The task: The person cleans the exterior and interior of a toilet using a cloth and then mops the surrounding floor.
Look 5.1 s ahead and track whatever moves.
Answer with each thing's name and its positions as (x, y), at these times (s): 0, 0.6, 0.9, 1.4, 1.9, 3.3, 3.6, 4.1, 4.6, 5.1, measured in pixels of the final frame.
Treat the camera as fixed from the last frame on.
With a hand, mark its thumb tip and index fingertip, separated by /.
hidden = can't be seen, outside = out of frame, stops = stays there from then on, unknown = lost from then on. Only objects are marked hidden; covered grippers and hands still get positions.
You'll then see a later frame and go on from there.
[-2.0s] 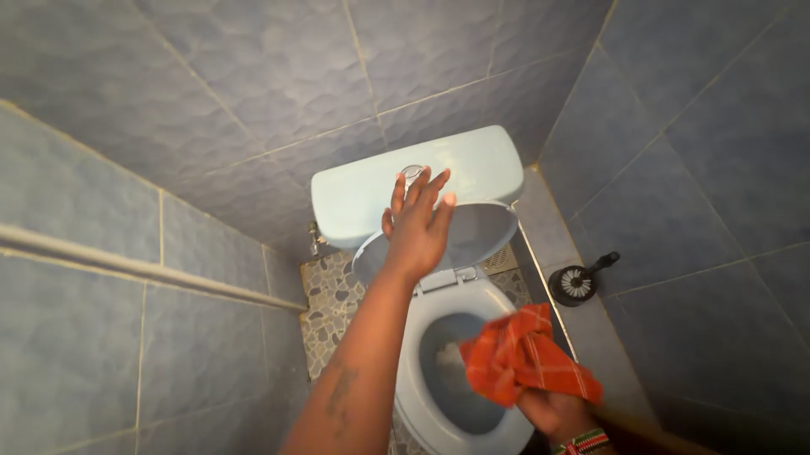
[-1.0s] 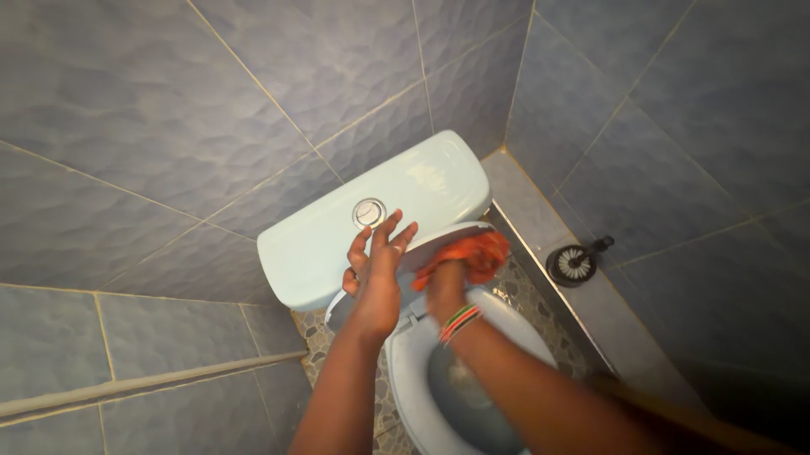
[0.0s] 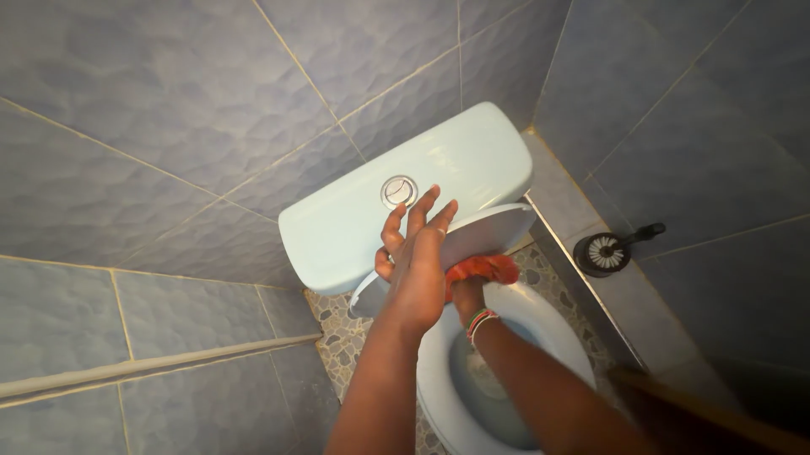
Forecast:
orange cleaning cloth: (481, 272) (451, 287) (371, 307) (473, 333) (431, 347) (553, 448) (563, 391) (451, 328) (482, 307) (569, 365)
left hand: (448, 245)/(460, 208) (410, 240)/(418, 202) (317, 428)/(312, 394) outside/(388, 444) outside outside outside outside outside/(489, 453) outside
right hand: (461, 261)/(464, 257) (404, 288)/(396, 285) (389, 300)/(377, 287) (485, 362)/(470, 303) (448, 331)/(463, 309) outside (608, 408)/(576, 402) (462, 365)/(431, 360) (499, 343)/(469, 319) (550, 398)/(549, 354)

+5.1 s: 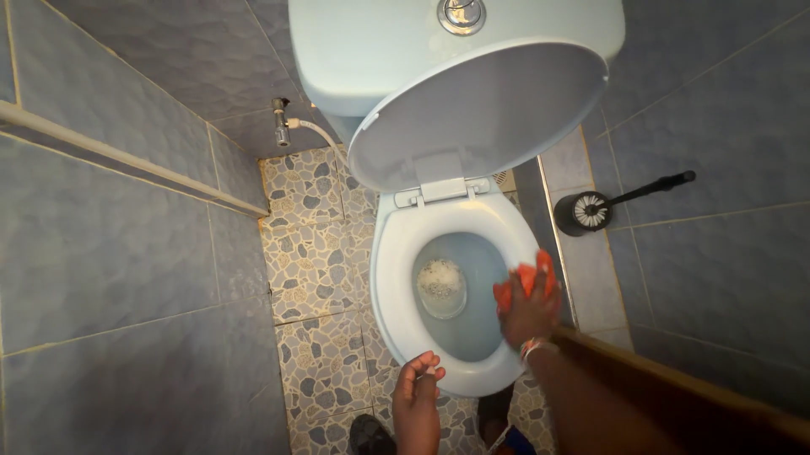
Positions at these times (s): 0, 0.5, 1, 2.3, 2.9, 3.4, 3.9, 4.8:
orange cleaning cloth: (526, 283) (464, 360) (351, 400) outside outside hidden hidden hidden
pale blue toilet seat ring: (459, 294) (459, 294) (459, 294) (499, 251) (472, 133) stops
left hand: (427, 374)/(429, 356) (397, 404)/(397, 389) (373, 427)/(344, 399) outside/(355, 443) outside unknown
right hand: (498, 310)/(510, 269) (441, 348)/(467, 343) (381, 394)/(367, 375) (689, 268)/(672, 249) (731, 178)/(616, 132) unknown

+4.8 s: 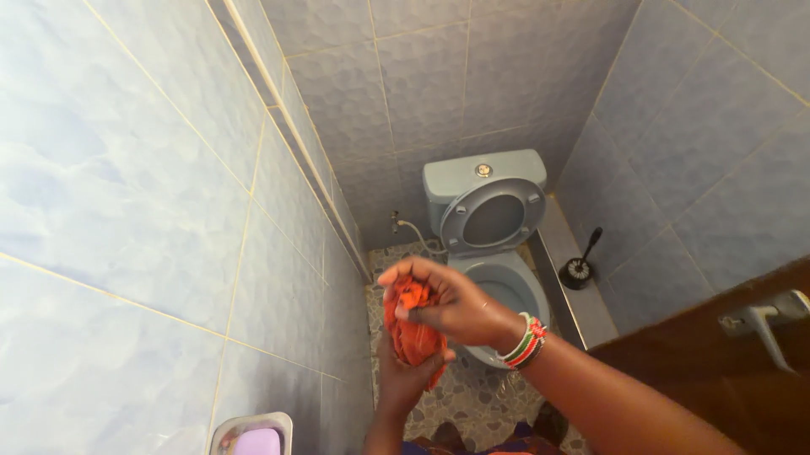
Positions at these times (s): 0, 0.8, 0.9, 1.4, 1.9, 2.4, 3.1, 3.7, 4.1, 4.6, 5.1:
orange cleaning cloth: (413, 329) (377, 323) (363, 325) (383, 327) (420, 333) (396, 312) hidden hidden hidden (391, 258) (382, 283)
left hand: (446, 355)/(408, 303) (348, 343)/(397, 310) (341, 340)/(386, 317) (410, 349)/(407, 334) (431, 341)/(414, 314) (413, 330)/(415, 333) (466, 338)/(452, 340) (428, 290)/(419, 286) (405, 270)/(397, 262) (393, 269)/(381, 251) (407, 307)/(369, 293)
right hand: (399, 317)/(380, 288) (391, 384)/(374, 374) (396, 384)/(379, 383) (440, 334)/(389, 324) (440, 340)/(387, 300) (443, 309)/(400, 336) (441, 321)/(411, 321) (426, 281)/(417, 274) (419, 272)/(410, 268) (408, 266)/(397, 257) (391, 279)/(403, 277)

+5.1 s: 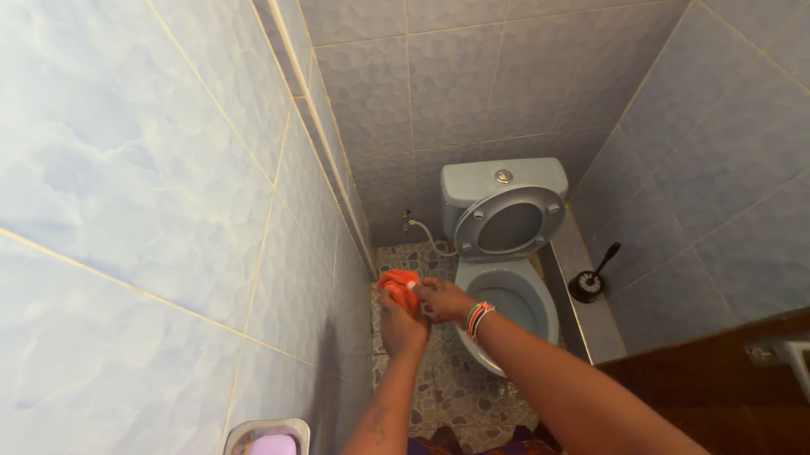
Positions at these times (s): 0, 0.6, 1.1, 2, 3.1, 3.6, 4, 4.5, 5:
orange cleaning cloth: (401, 289) (448, 316) (463, 311) (549, 264) (544, 187) (563, 203) (578, 223) (549, 236) (532, 247)
left hand: (426, 316)/(388, 298) (405, 309)/(402, 307) (429, 311)/(426, 303) (486, 270)/(485, 267) (460, 315)/(458, 311) (483, 312)/(481, 308) (491, 308)/(490, 307) (489, 315)/(487, 315) (477, 328)/(476, 329)
right hand: (412, 286)/(422, 285) (455, 291)/(452, 297) (489, 287)/(472, 282) (569, 254)/(562, 241) (513, 207)/(538, 189) (554, 223)/(554, 204) (550, 232)/(565, 217) (543, 233)/(547, 229) (530, 240)/(521, 238)

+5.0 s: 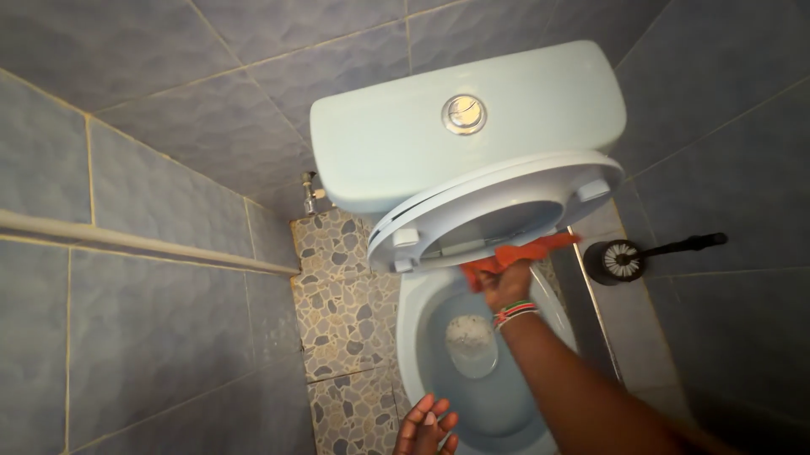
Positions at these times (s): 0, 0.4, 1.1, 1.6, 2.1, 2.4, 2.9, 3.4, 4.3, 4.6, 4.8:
orange cleaning cloth: (516, 257) (385, 290) (349, 278) (399, 271) (402, 331) (388, 385) (417, 297) (515, 277) outside (406, 345) (409, 308)
left hand: (428, 416)/(428, 405) (412, 440)/(412, 422) outside/(387, 435) (387, 452)/(389, 431) (363, 428)/(363, 408) (375, 419)/(374, 402) (395, 434)/(397, 419) (423, 414)/(429, 400) outside outside outside
right hand: (513, 244)/(495, 240) (409, 277)/(401, 267) (386, 274)/(380, 272) (430, 267)/(443, 234) (416, 361)/(412, 335) (409, 380)/(397, 363) (433, 314)/(401, 313) (538, 306)/(499, 293) (421, 454)/(430, 424) (412, 337)/(419, 308) (392, 307)/(426, 280)

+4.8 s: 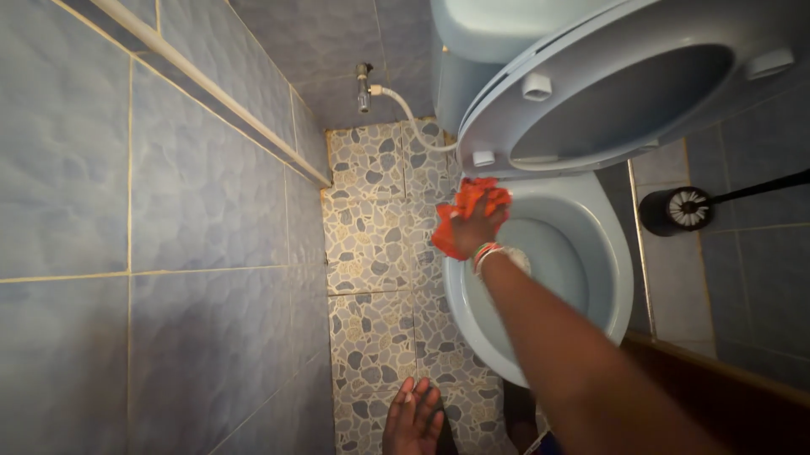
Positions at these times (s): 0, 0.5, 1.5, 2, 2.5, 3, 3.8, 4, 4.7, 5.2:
orange cleaning cloth: (468, 215) (475, 360) (509, 431) outside hidden hidden hidden hidden hidden hidden
left hand: (406, 397)/(409, 385) (420, 396)/(424, 382) (425, 426)/(433, 399) outside/(390, 447) unknown
right hand: (451, 211)/(491, 188) (500, 396)/(478, 349) (508, 444)/(491, 392) outside unknown

